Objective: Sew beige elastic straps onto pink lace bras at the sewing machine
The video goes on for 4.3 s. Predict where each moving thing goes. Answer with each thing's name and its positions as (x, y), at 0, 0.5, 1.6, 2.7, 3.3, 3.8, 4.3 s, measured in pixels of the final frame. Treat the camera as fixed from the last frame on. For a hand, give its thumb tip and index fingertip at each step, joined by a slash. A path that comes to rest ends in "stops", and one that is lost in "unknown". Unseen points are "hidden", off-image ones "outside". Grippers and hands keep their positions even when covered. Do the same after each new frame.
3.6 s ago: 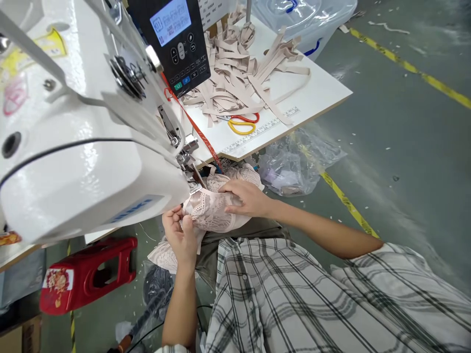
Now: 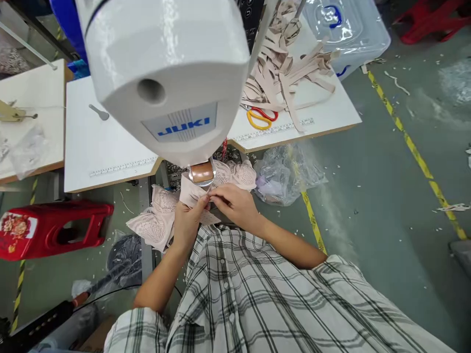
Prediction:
pink lace bra: (196, 198) (198, 196) (206, 196) (214, 194) (214, 204) (187, 180) (188, 177)
left hand: (207, 196)/(207, 204) (211, 202)/(214, 208) (213, 201)/(211, 206) (223, 195)/(219, 200) (169, 221)/(181, 182) (196, 201)/(200, 183) (202, 196)/(207, 171)
right hand: (213, 198)/(208, 197) (216, 201)/(217, 202) (226, 199)/(227, 195) (225, 196)/(224, 201) (219, 192)/(214, 193) (210, 172)/(222, 172) (212, 167)/(208, 170)

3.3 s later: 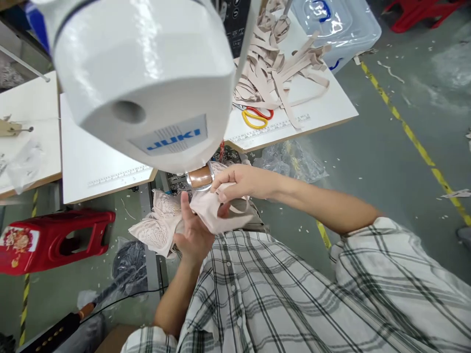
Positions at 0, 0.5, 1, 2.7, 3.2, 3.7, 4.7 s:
pink lace bra: (213, 211) (185, 186) (186, 184) (184, 189) (185, 189) (186, 187) (216, 195)
left hand: (168, 231)/(179, 189) (196, 206)/(198, 188) (201, 201)/(205, 177) (205, 190)/(197, 171) (207, 191)/(199, 170) (208, 191)/(200, 169) (244, 226)/(221, 196)
right hand: (218, 198)/(213, 200) (208, 178)/(220, 177) (210, 172)/(205, 176) unknown

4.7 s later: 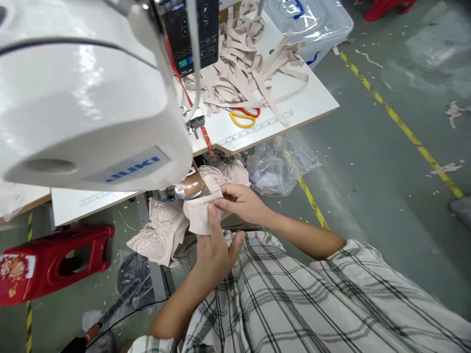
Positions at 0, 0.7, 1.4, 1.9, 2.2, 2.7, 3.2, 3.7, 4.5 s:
pink lace bra: (204, 206) (203, 212) (202, 210) (205, 202) (208, 201) (206, 204) (201, 208) (199, 210) (193, 212)
red and yellow scissors: (241, 115) (241, 115) (241, 115) (241, 115) (233, 114) (235, 135) (237, 219) (232, 219) (226, 223)
left hand: (236, 234)/(208, 208) (199, 206)/(201, 216) (199, 213)/(199, 225) (204, 208)/(199, 222) (192, 208)/(192, 221) (196, 206)/(201, 218) (190, 207)/(198, 216) (190, 208)/(195, 221) (183, 212)/(187, 219)
right hand: (215, 200)/(212, 199) (207, 206)/(201, 203) (206, 212)/(203, 207) (207, 213)/(206, 213) (237, 117)/(237, 108) (246, 134)/(245, 129) (239, 232)/(230, 217) (233, 226)/(225, 212) (230, 233)/(218, 216)

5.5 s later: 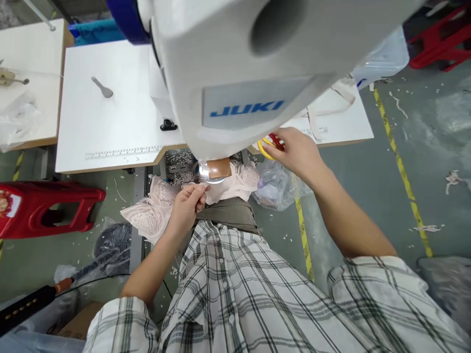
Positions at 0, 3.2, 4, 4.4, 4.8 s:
pink lace bra: (217, 190) (204, 177) (213, 174) (218, 173) (218, 175)
red and yellow scissors: (269, 145) (279, 103) stops
left hand: (205, 187)/(204, 199) (225, 188)/(225, 159) (226, 190)/(212, 160) (229, 191)/(216, 161) (234, 192)/(220, 159)
right hand: (268, 149)/(269, 139) (223, 135)/(219, 136) (244, 149)/(242, 150) (247, 164)/(245, 166) (241, 171)/(244, 166)

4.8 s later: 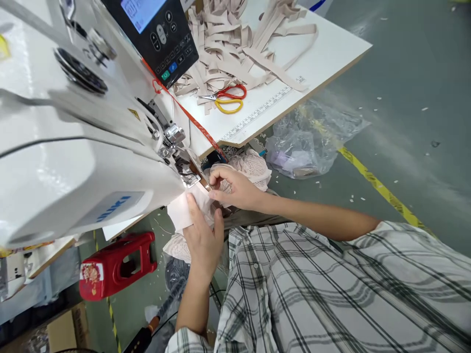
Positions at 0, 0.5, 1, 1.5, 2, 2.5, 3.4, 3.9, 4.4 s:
pink lace bra: (193, 206) (235, 201) (241, 208) (231, 215) (229, 216) (232, 219) (233, 220) (229, 215) (289, 213)
left hand: (218, 210)/(188, 192) (264, 241)/(246, 214) (240, 228)/(237, 214) (225, 232)/(232, 241) (225, 236)/(230, 241) (227, 236)/(231, 246) (230, 240)/(233, 251) (230, 232)/(227, 229) (219, 213)/(215, 204)
right hand: (209, 194)/(213, 186) (244, 196)/(244, 202) (246, 221)/(253, 225) (240, 228)/(233, 231) (235, 233)/(233, 233) (235, 233)/(236, 235) (239, 242)/(239, 235) (237, 226)/(235, 224) (345, 207)/(302, 202)

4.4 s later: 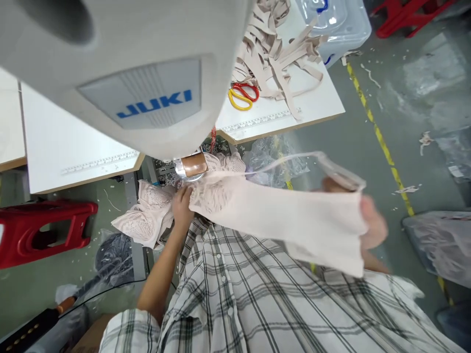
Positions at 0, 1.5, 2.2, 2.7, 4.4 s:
pink lace bra: (261, 208) (228, 177) stops
pink lace bra: (149, 212) (182, 227) (238, 198) (203, 187) (195, 195)
beige elastic strap: (284, 90) hidden (286, 71) (259, 108) hidden
left hand: (193, 196)/(191, 187) (172, 232)/(171, 243) (224, 180)/(220, 180) (201, 177)/(202, 162) (191, 168)/(197, 162)
right hand: (338, 199)/(292, 195) (191, 251)/(195, 237) (288, 95)/(292, 93) (250, 110)/(245, 106) unknown

